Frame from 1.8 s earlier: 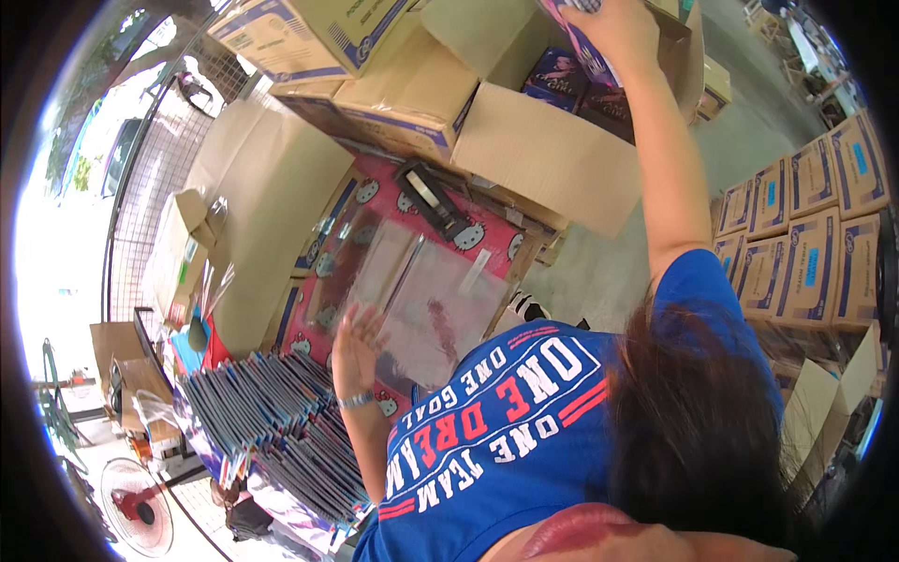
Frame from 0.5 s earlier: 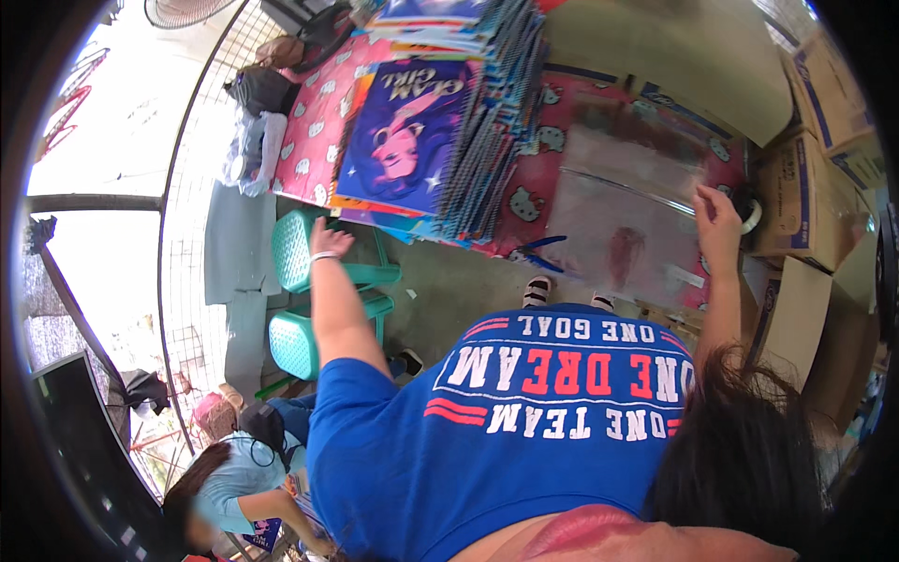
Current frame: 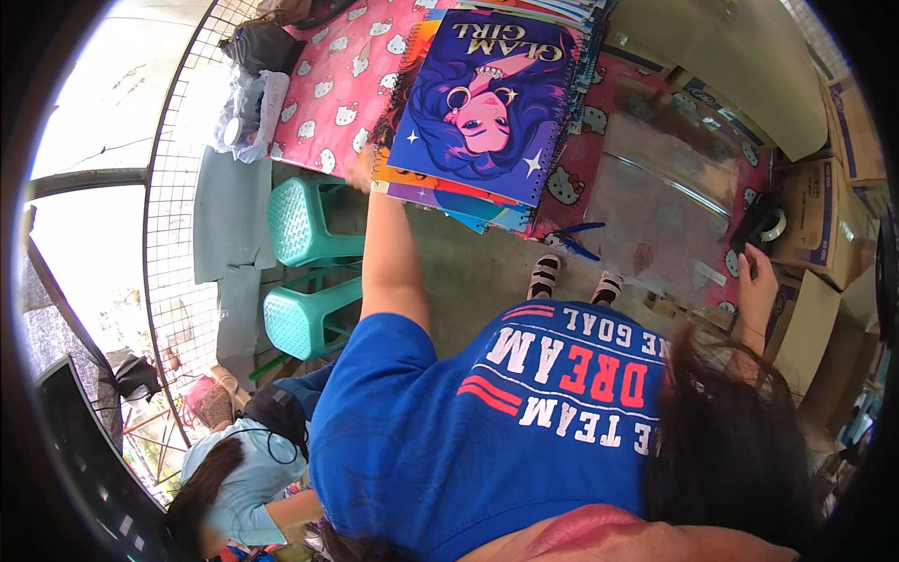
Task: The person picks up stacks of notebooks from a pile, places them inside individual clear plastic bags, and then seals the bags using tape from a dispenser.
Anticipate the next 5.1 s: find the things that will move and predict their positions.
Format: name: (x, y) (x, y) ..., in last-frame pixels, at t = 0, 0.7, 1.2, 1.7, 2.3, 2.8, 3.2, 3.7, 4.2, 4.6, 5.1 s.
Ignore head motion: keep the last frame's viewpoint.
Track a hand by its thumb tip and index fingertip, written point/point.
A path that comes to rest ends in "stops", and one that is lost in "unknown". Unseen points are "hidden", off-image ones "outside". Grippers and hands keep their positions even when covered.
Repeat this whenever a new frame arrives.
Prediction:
stack of spiral notebooks: hidden hidden hidden hidden hidden (406, 230) (296, 219) (648, 249) (681, 223) (666, 227) (652, 223)
left hand: (392, 140)/(391, 157) (403, 161)/(399, 170) (411, 175)/(403, 180) (376, 129)/(364, 138) (391, 121)/(384, 129) (386, 214)/(398, 209) (271, 254)/(290, 219) (465, 62)/(502, 56) (666, 241)/(674, 179) (646, 241)/(649, 189) (628, 236)/(639, 200)
right hand: (744, 257)/(749, 247) (739, 269)/(743, 258) (734, 275)/(737, 263) (732, 294)/(735, 283) (719, 317)/(724, 308) (729, 308)/(733, 299) (705, 236)/(709, 203) (762, 256)/(773, 273) (691, 260)/(708, 227) (683, 258)/(709, 219) (679, 263)/(703, 218)

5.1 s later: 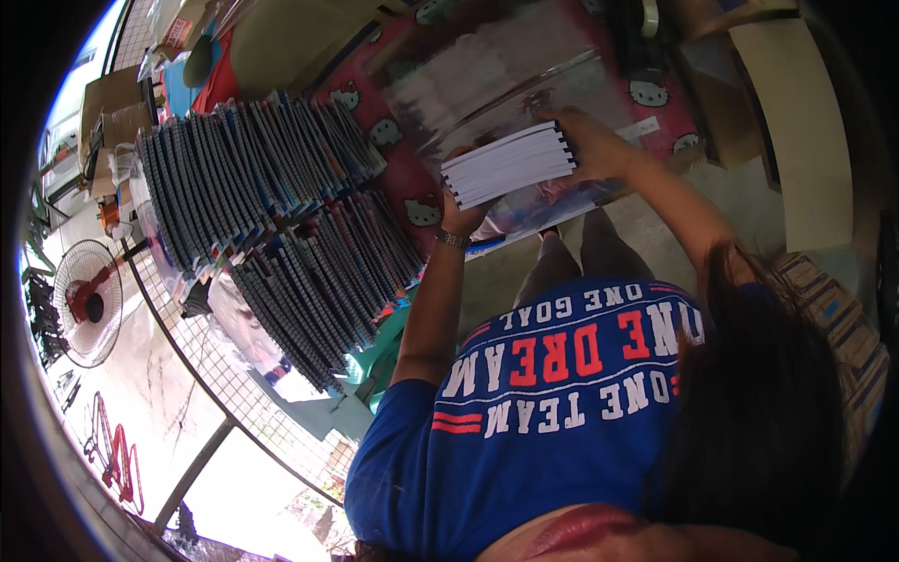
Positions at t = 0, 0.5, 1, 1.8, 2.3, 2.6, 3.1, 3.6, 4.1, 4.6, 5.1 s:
stack of spiral notebooks: (507, 166) (508, 126) (491, 100) (507, 92) (507, 92) (498, 100) (505, 102) (493, 99) (505, 87) (496, 82) (485, 89)
clear plastic bag: (506, 112) (506, 112) (506, 112) (520, 149) (519, 116) (504, 102) (499, 97) (493, 98) (512, 87) (512, 82) (495, 87)
left hand: (504, 193)/(480, 157) (481, 169)/(470, 132) (436, 106)/(422, 97) (464, 219)/(446, 204) (400, 146)/(393, 141) (550, 161)/(527, 127) (543, 161)/(527, 127) (438, 117)/(431, 100) (494, 106)/(479, 87) (493, 114)/(489, 114) (515, 133)/(478, 98)
right hand: (558, 185)/(541, 111) (525, 130)/(551, 79) (524, 72)/(548, 97) (511, 188)/(502, 172) (585, 76)/(576, 58) (560, 39)/(551, 31) (458, 22)/(445, 11) (518, 96)/(503, 83) (608, 61)/(612, 37) (501, 152)/(503, 107) (651, 82)/(646, 80)

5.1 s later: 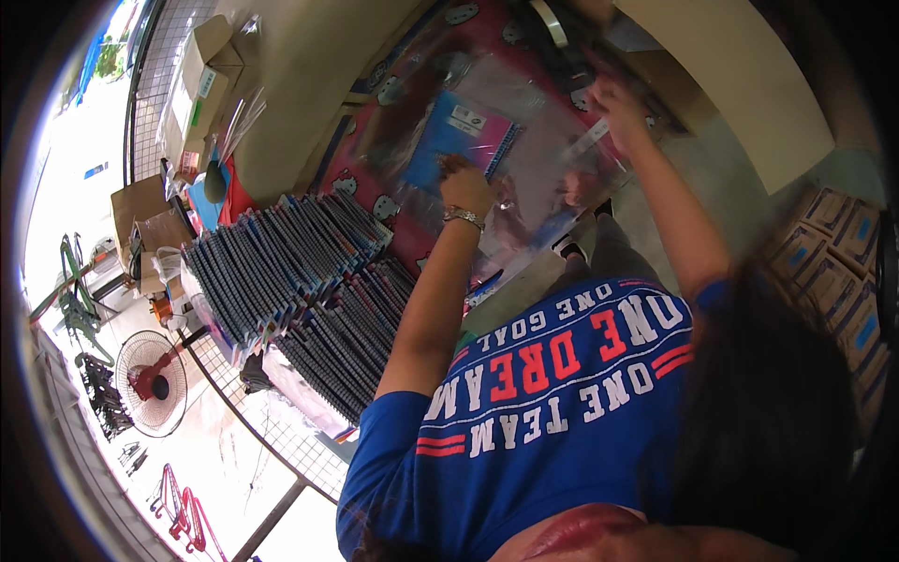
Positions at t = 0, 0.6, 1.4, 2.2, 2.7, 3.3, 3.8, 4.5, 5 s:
stack of spiral notebooks: (458, 145) (462, 147) (466, 158) (485, 176) (488, 177) (491, 178) (484, 178) (495, 174) (503, 167)
clear plastic bag: (464, 140) (460, 148) (466, 159) (481, 173) (487, 177) (490, 180) (481, 178) (494, 173) (498, 169)
left hand: (493, 176)/(452, 154) (499, 179)/(473, 156) (351, 141)/(402, 158) (430, 190)/(458, 159) (422, 196)/(453, 162) (467, 188)/(456, 169) (472, 197)/(457, 169) (458, 168)/(460, 163) (447, 153)/(444, 144)
right hand: (593, 85)/(590, 85) (481, 147)/(478, 139) (517, 133)/(502, 120) (514, 165)/(490, 121) (530, 161)/(503, 113) (515, 177)/(511, 159) (500, 178)/(509, 169) (594, 109)/(590, 113) (503, 153)/(516, 138)

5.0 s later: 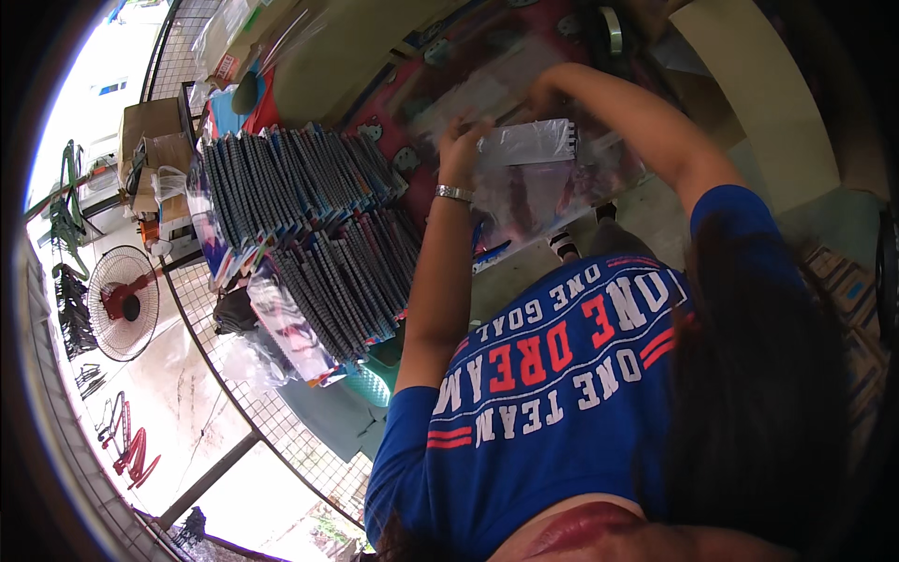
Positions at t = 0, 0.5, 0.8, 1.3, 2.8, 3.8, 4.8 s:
stack of spiral notebooks: (525, 143) (462, 174) (502, 167) (508, 170) (512, 168) (513, 173) (820, 61)
clear plastic bag: (523, 142) (462, 174) (500, 155) (508, 167) (513, 167) (513, 173) (820, 61)
left hand: (478, 116)/(475, 109) (501, 214)/(510, 198) (484, 190)/(458, 156) (454, 183)/(467, 159) (490, 183)/(477, 174) (481, 163)/(473, 154) (498, 177)/(507, 177)
right hand: (529, 129)/(542, 120) (513, 179)/(476, 97) (552, 183)/(531, 118) (558, 157)/(537, 134) (584, 62)/(590, 63) (522, 154)/(526, 140) unknown

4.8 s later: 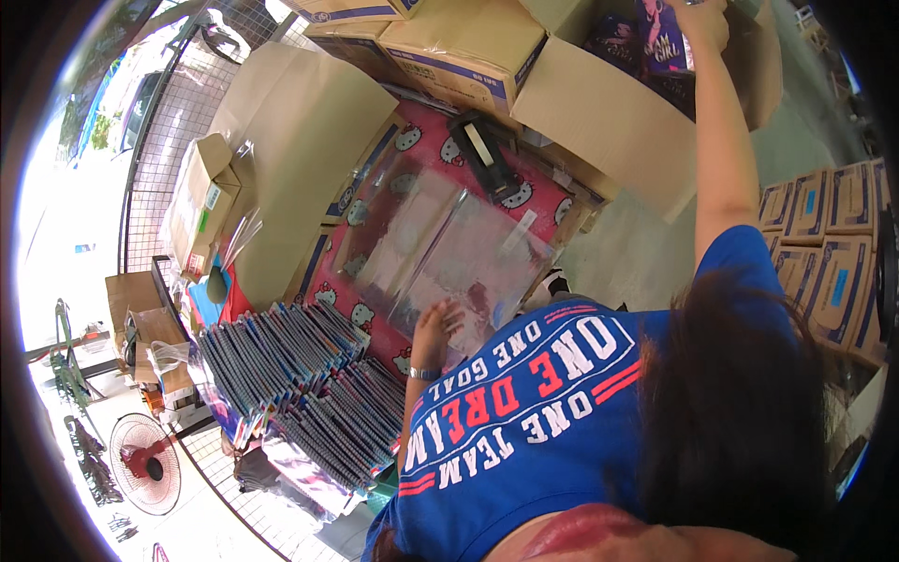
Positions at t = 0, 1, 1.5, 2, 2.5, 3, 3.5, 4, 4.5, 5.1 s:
stack of spiral notebooks: (309, 471) (309, 471) (321, 427) (325, 438) (385, 411) (442, 288) (452, 299) (446, 299) (432, 298) (423, 254)
left hand: (439, 302)/(449, 298) (260, 487)/(269, 481) (281, 431)/(290, 421) (294, 453)/(287, 443) (340, 421)/(334, 400) (455, 314)/(436, 301) (465, 319)/(446, 303) (463, 316)/(444, 300) (455, 317)/(439, 302) (400, 269)/(400, 271)
right hand: outside (442, 135)/(431, 135) (333, 422)/(323, 385) (347, 428)/(328, 383) (356, 357)/(305, 390) (474, 292)/(451, 250) (482, 296)/(459, 258) (464, 312)/(428, 253) (444, 313)/(429, 275) (425, 228)/(454, 230)

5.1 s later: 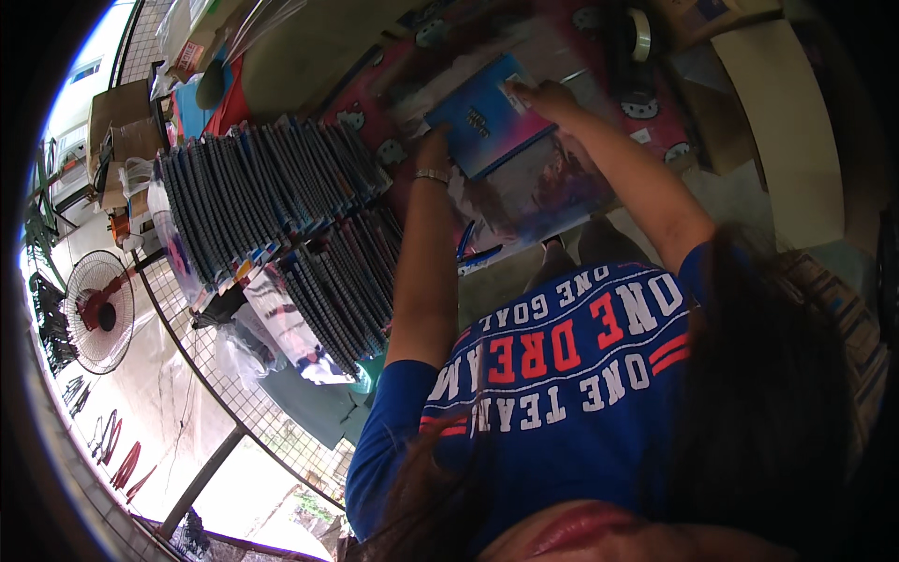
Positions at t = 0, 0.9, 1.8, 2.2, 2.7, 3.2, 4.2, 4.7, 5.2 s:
clear plastic bag: (520, 155) (517, 190) (518, 200) (503, 122) (485, 112) (472, 105) (520, 119) (521, 118) (523, 110)
left hand: (451, 120)/(447, 119) (468, 239)/(457, 234) (454, 203)/(449, 191) (503, 165)/(482, 143) (547, 175)/(525, 140) (544, 176)/(522, 142) (490, 119)/(471, 97) (478, 120)/(473, 117) (504, 126)/(489, 127)
right hand: (508, 88)/(535, 104) (524, 230)/(526, 223) (516, 187)/(494, 174) (543, 65)/(535, 57) (494, 44)/(499, 49) (456, 45)/(450, 40) (546, 55)/(544, 46) (483, 173)/(486, 131) (645, 81)/(642, 83)

